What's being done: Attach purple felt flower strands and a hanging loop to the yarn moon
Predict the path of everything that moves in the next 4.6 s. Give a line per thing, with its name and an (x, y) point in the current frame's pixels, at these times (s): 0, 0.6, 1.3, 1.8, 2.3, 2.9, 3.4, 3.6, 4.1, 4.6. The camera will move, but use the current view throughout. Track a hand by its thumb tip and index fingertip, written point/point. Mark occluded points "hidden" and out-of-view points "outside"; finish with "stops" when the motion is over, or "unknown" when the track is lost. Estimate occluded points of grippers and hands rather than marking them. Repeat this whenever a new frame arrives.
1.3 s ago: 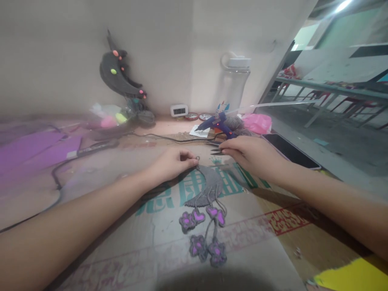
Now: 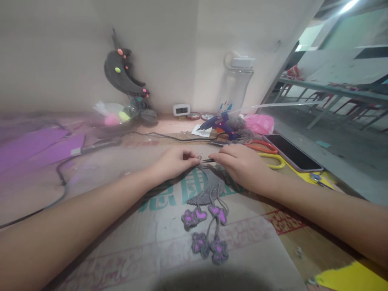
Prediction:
left hand: (201, 162)/(197, 166) (201, 161)/(196, 167) (201, 161)/(197, 166) (201, 161)/(197, 166) (200, 160)/(197, 166) (200, 159)/(197, 164) (199, 158)/(197, 163) (194, 153)/(195, 152) (193, 165)/(194, 167) (196, 158)/(196, 161)
right hand: (220, 161)/(210, 159) (218, 161)/(208, 160) (218, 161)/(209, 160) (218, 160)/(209, 160) (217, 162)/(208, 160) (214, 163)/(205, 162) (217, 160)/(208, 159) (217, 161)/(208, 159) (217, 156)/(214, 149) (209, 161)/(211, 168)

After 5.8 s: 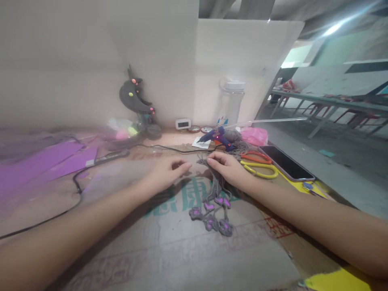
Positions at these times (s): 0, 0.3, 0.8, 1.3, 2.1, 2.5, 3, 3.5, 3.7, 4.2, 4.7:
gray yarn moon with purple flower strands: (216, 188) (214, 195) (211, 197) stops
small thread snips: hidden hidden (208, 162) (211, 160) (204, 171) stops
left hand: (191, 163)/(191, 170) (192, 172)/(190, 180) (190, 171)/(188, 182) stops
right hand: (206, 160)/(208, 166) (201, 169)/(202, 174) (212, 159)/(208, 156) (212, 163)/(210, 161) (209, 171)/(206, 169) stops

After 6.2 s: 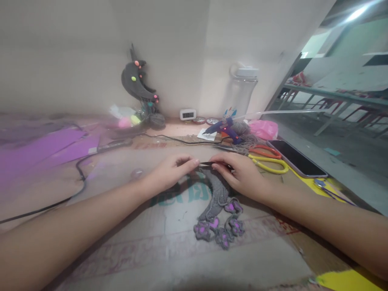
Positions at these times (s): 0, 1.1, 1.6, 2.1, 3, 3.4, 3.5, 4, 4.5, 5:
small thread snips: (210, 164) (211, 165) (214, 162) (238, 142) (221, 157) (216, 165) (215, 166) (216, 168) (217, 166) (215, 169)
right hand: (214, 166)/(209, 164) (214, 167)/(209, 164) (218, 162)/(212, 160) (230, 145)/(228, 143) (218, 163)/(215, 154) (215, 171)/(211, 161) (215, 173)/(211, 162) (215, 173)/(212, 165) (216, 174)/(212, 163) (215, 176)/(211, 167)

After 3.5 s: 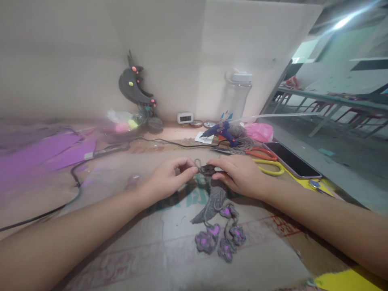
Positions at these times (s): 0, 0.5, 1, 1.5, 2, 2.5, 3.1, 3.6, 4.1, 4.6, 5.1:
small thread snips: (212, 170) (213, 171) (214, 170) (212, 173) (224, 163) (214, 169) (213, 165) (210, 165) (208, 167) (207, 164) (211, 162)
left hand: (198, 168)/(194, 176) (198, 170)/(195, 178) (199, 169)/(194, 177) (198, 169)/(194, 178) (196, 166)/(192, 175) (194, 163)/(196, 157) (184, 153)/(184, 163) (195, 166)/(197, 167) (199, 170)/(200, 171) (197, 166)/(194, 172) (187, 149)/(185, 160)
right hand: (212, 177)/(208, 165) (212, 177)/(209, 168) (213, 177)/(209, 167) (212, 179)/(209, 170) (225, 175)/(215, 163) (211, 176)/(208, 165) (211, 169)/(209, 161) (210, 171)/(204, 161) (208, 172)/(201, 163) (208, 169)/(201, 162) (211, 166)/(204, 159)

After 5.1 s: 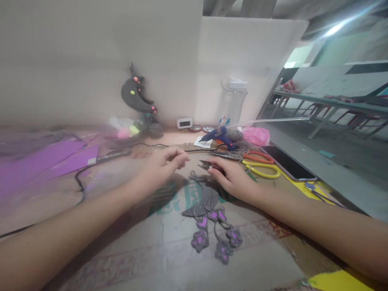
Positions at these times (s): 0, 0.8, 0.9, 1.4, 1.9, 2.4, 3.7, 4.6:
small thread snips: (209, 166) (210, 165) (212, 165) (209, 175) (216, 171) (216, 179) (218, 170) (218, 169)
left hand: (186, 154)/(184, 164) (187, 173)/(189, 175) (188, 174)/(187, 175) (191, 175)/(191, 177) (194, 174)/(194, 179) (194, 176)/(194, 183) (192, 172)/(195, 172) (195, 173)/(190, 175)
right hand: (209, 169)/(203, 163) (205, 171)/(203, 163) (204, 173)/(205, 166) (203, 179)/(204, 179) (207, 173)/(207, 177) (213, 182)/(198, 176) (211, 172)/(211, 168) (211, 170)/(210, 166)

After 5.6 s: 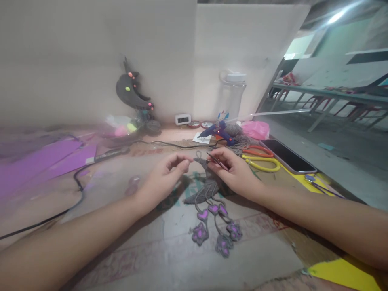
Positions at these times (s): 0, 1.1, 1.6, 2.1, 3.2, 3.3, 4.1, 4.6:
gray yarn moon with purple flower strands: (209, 190) (208, 191) (208, 191) (208, 191) (209, 189) (213, 182) (223, 160) (218, 127)
small thread snips: (217, 161) (216, 162) (215, 162) (215, 162) (216, 160) (219, 153) (228, 137) (231, 105)
left hand: (188, 163)/(190, 165) (192, 164)/(188, 165) (184, 156)/(182, 165) (185, 156)/(184, 168) (192, 165)/(188, 163) (189, 161)/(189, 160) (206, 216)/(209, 192) (199, 173)/(197, 159)
right hand: (209, 165)/(207, 159) (208, 166)/(206, 161) (208, 166)/(206, 162) (208, 165)/(206, 162) (209, 163)/(207, 159) (210, 159)/(209, 156) (220, 142)/(221, 141) (219, 107)/(221, 108)

